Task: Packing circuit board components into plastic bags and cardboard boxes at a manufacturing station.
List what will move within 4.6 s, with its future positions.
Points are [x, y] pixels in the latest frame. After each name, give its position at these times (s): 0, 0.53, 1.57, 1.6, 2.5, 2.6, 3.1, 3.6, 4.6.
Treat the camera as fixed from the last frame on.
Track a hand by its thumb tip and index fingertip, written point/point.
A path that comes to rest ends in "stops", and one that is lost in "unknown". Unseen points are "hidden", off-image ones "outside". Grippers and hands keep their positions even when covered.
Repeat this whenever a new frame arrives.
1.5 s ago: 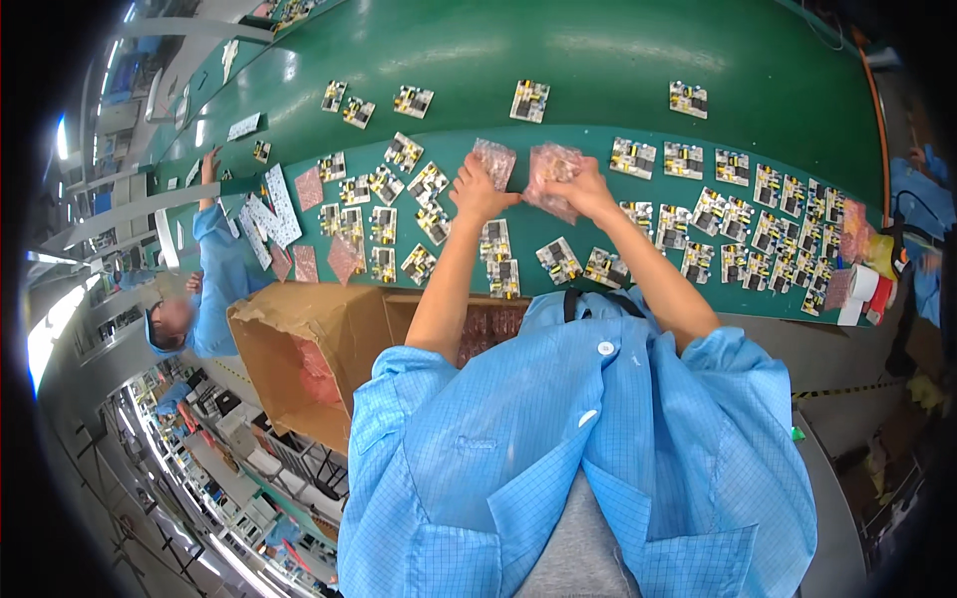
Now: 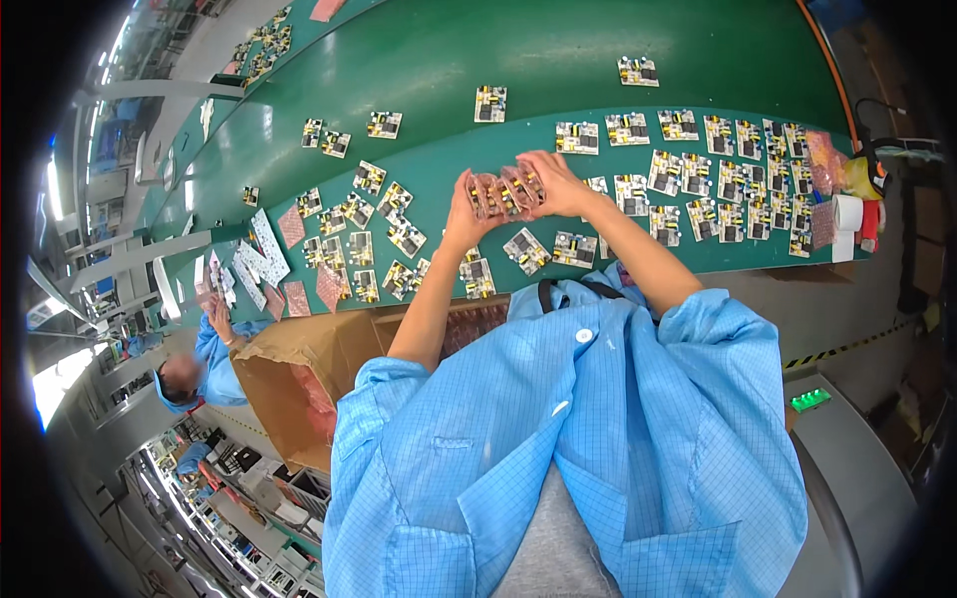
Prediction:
stack of bubble-wrapped circuit boards: [504, 193] [509, 203] [434, 369] [443, 379] [467, 410] [476, 402] [473, 400] [479, 394] [479, 394]
circuit board with yellow and black parts: [639, 72] [639, 72] [639, 72] [639, 72] hidden hidden hidden hidden [666, 63]
left hand: [504, 220]/[471, 173] [506, 221]/[491, 182] [440, 377]/[427, 360] [451, 384]/[440, 369] [476, 406]/[464, 396] [478, 408]/[466, 398] [490, 404]/[472, 392] [518, 387]/[520, 383] [390, 324]/[387, 325]
right hand: [531, 219]/[522, 159] [527, 220]/[521, 173] [449, 366]/[458, 346] [457, 372]/[466, 359] [493, 406]/[503, 388] [493, 407]/[501, 392] [512, 403]/[512, 397] [516, 405]/[522, 404] [642, 78]/[663, 58]

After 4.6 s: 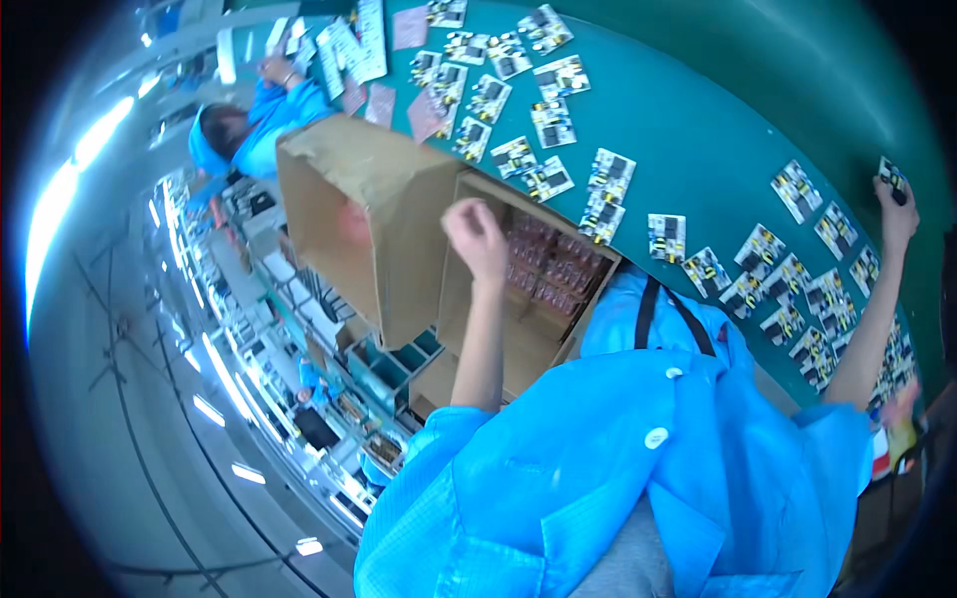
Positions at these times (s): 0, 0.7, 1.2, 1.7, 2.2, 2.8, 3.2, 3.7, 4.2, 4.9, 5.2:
circuit board with yellow and black parts: [893, 179] [677, 126] [680, 149] [718, 179] [745, 179] [743, 186] [735, 159] [729, 161] [713, 182] stops
pink bubble-wrap bag: [426, 114] [426, 114] [421, 107] [675, 115] [675, 127] [671, 129] [668, 130] [680, 137] [675, 162] [689, 161] [685, 160]
left hand: [479, 208]/[474, 206] [408, 157]/[396, 148] [422, 107]/[422, 106] [660, 120]/[659, 109] [693, 157]/[692, 143] [678, 144]/[677, 139] [676, 141]/[673, 137] [681, 149]/[681, 142] [681, 169]/[682, 161] stops
right hand: [874, 180]/[900, 186] [678, 154]/[689, 100] [672, 175]/[713, 134] [711, 181]/[743, 161] [718, 168]/[745, 155] [740, 189]/[747, 170] [726, 165]/[732, 157] [720, 171]/[728, 161] [712, 187]/[722, 173] [712, 189]/[721, 183] [710, 188]/[717, 185]

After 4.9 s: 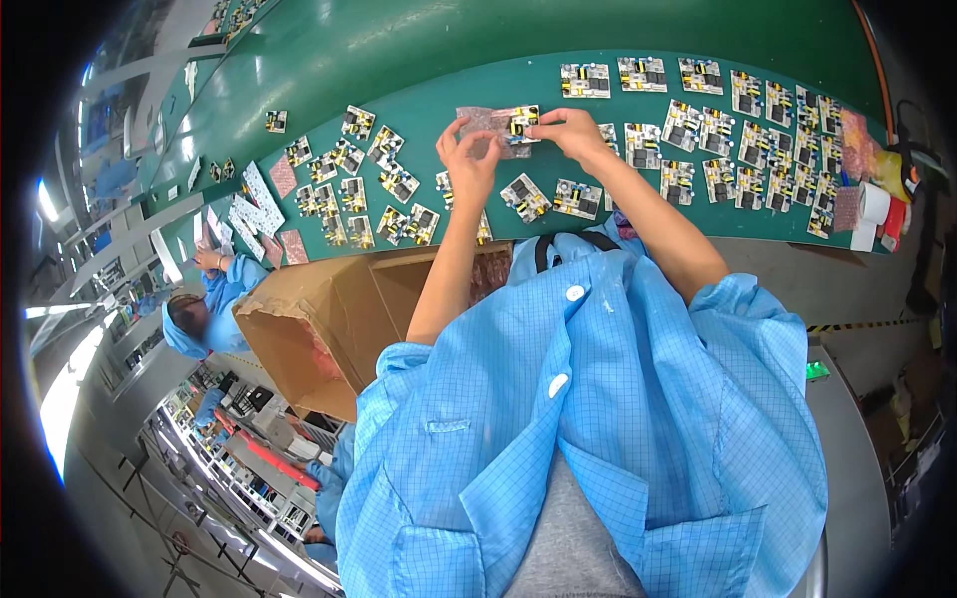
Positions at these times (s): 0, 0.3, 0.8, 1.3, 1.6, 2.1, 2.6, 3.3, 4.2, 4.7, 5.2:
circuit board with yellow and black parts: [517, 124] [514, 126] [513, 129] [514, 123] [519, 118] [515, 118] [507, 122] [494, 124] [475, 131] [462, 140] [417, 141]
pink bubble-wrap bag: [492, 130] [487, 133] [492, 130] [496, 123] [501, 121] [500, 120] [499, 125] [486, 124] [473, 130] [462, 142] [416, 141]
left hand: [498, 141]/[492, 136] [492, 138]/[485, 135] [495, 134]/[490, 131] [495, 126]/[490, 122] [507, 126]/[501, 123] [506, 127]/[501, 123] [504, 125]/[498, 121] [482, 129]/[460, 116] [369, 250]/[359, 243] [346, 332]/[340, 345] [354, 323]/[342, 337]
right hand: [528, 136]/[540, 128] [524, 136]/[536, 131] [523, 140]/[534, 132] [526, 134]/[535, 123] [526, 127]/[538, 120] [525, 129]/[535, 123] [514, 134]/[523, 125] [510, 131]/[510, 123] [491, 132]/[488, 105] [472, 137]/[457, 100] [428, 142]/[416, 103]

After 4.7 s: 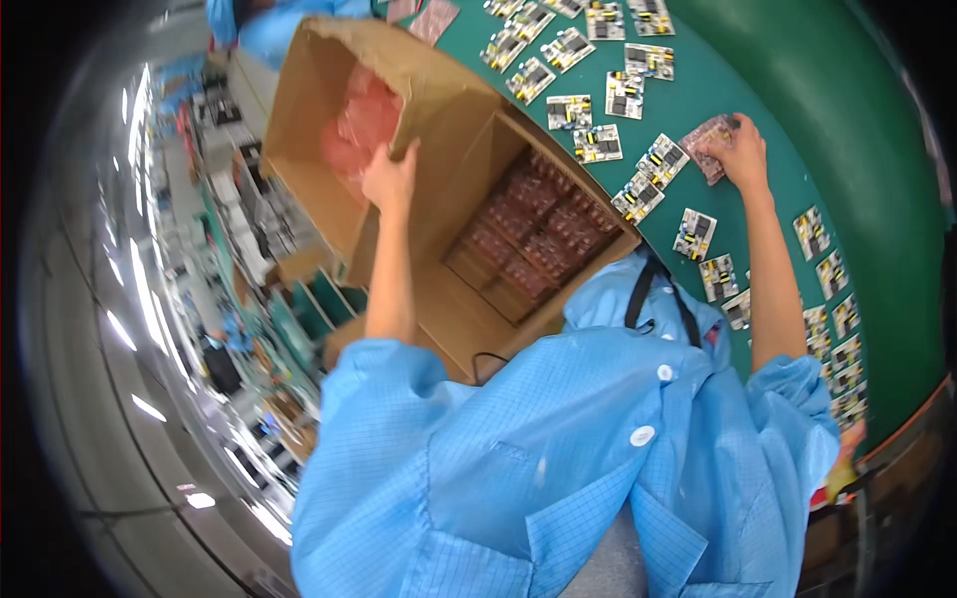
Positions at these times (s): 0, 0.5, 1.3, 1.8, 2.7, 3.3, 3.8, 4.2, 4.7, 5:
circuit board with yellow and black parts: [710, 147] [671, 106] [828, 187] stops
pink bubble-wrap bag: [709, 147] [670, 105] [828, 187] stops
bunch of pink bubble-wrap bags: hidden hidden hidden hidden [455, 125] [385, 120] [368, 142] [339, 144] [461, 76] [675, 111]
left hand: [418, 146]/[394, 150] [436, 146]/[407, 145] [408, 148]/[405, 142] [448, 188]/[422, 174] [454, 165]/[422, 148] [404, 157]/[366, 130] [382, 176]/[348, 154] [355, 172]/[319, 150] [472, 153]/[407, 97] [643, 158]/[636, 85]
right hand: [708, 148]/[733, 116] [688, 110]/[720, 83] [442, 107]/[443, 99] [471, 107]/[447, 63] [454, 124]/[467, 128] [392, 130]/[404, 138] [370, 151]/[378, 157] [328, 157]/[333, 158] [457, 120]/[465, 110] [658, 119]/[641, 115]

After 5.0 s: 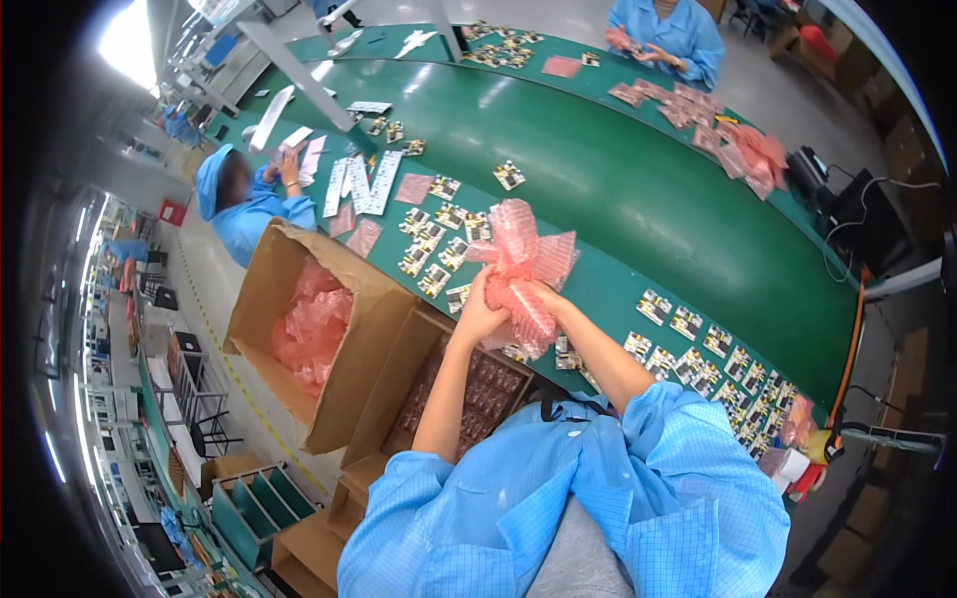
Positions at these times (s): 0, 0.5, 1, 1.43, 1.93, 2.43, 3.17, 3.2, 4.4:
circuit board with yellow and black parts: [619, 261] [619, 261] [619, 261] [619, 261] [619, 261] [619, 261] [620, 282] [621, 288] [625, 341]
pink bubble-wrap bag: [619, 261] [619, 261] [619, 261] [619, 261] [619, 261] [619, 261] [620, 282] [621, 288] [625, 341]
bunch of pink bubble-wrap bags: [520, 272] [554, 292] [556, 289] [553, 288] [553, 288] [553, 295] [559, 300] [561, 301] [548, 289]
left hand: [507, 308]/[492, 264] [557, 297]/[555, 268] [560, 306]/[560, 277] [560, 298]/[559, 271] [557, 302]/[557, 274] [552, 303]/[551, 277] [557, 311]/[552, 274] [560, 312]/[554, 272] [620, 309]/[616, 293]
right hand: [512, 282]/[503, 284] [574, 283]/[555, 274] [618, 319]/[616, 311] [647, 506]/[650, 505] [660, 485]/[668, 488] [653, 307]/[649, 294] [626, 290]/[624, 294] [625, 295]/[624, 299] [646, 305]/[669, 291]

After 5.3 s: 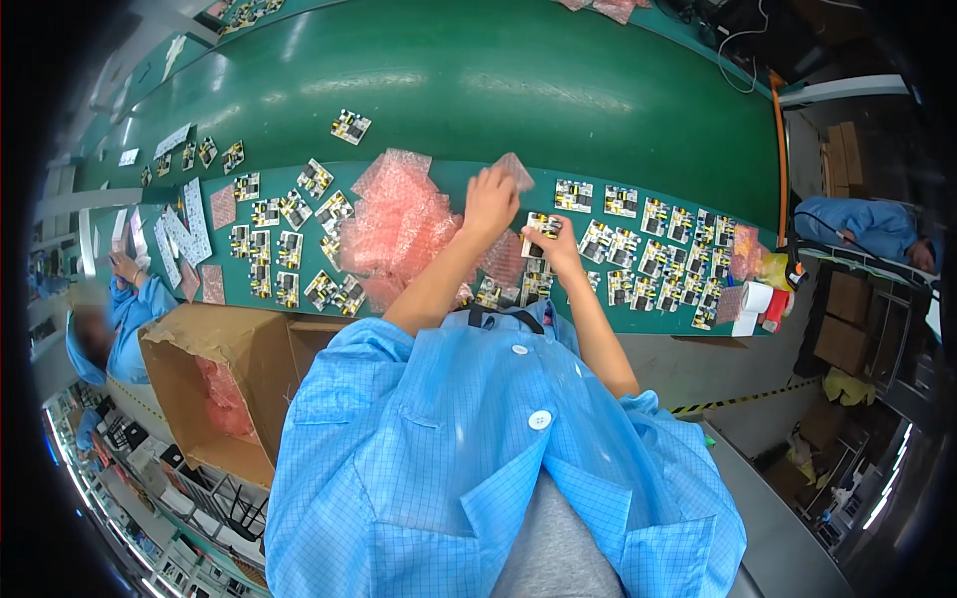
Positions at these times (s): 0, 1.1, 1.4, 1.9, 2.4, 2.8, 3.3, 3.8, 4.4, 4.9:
circuit board with yellow and black parts: [541, 232] [551, 200] [546, 195] [544, 203] [552, 201] [559, 216] [564, 236] [563, 245] [568, 233] [566, 230]
pink bubble-wrap bag: [510, 173] [497, 197] [499, 198] [508, 189] [519, 187] [528, 204] [540, 221] [537, 228] [539, 216] [539, 212]
left hand: [512, 195]/[507, 187] [514, 201]/[514, 196] [514, 202]/[515, 198] [519, 199]/[518, 194] [526, 205]/[526, 199] [527, 220]/[528, 213] [540, 230]/[541, 222] [544, 236]/[544, 229] [555, 227]/[556, 221] [548, 226]/[547, 218]
right hand: [526, 230]/[542, 217] [568, 212]/[570, 204] [558, 212]/[564, 203] [555, 218]/[563, 211] [561, 215]/[567, 214] [553, 232]/[562, 223] [564, 246]/[572, 234] [562, 253]/[572, 239] [563, 238]/[579, 225] [565, 236]/[576, 224]

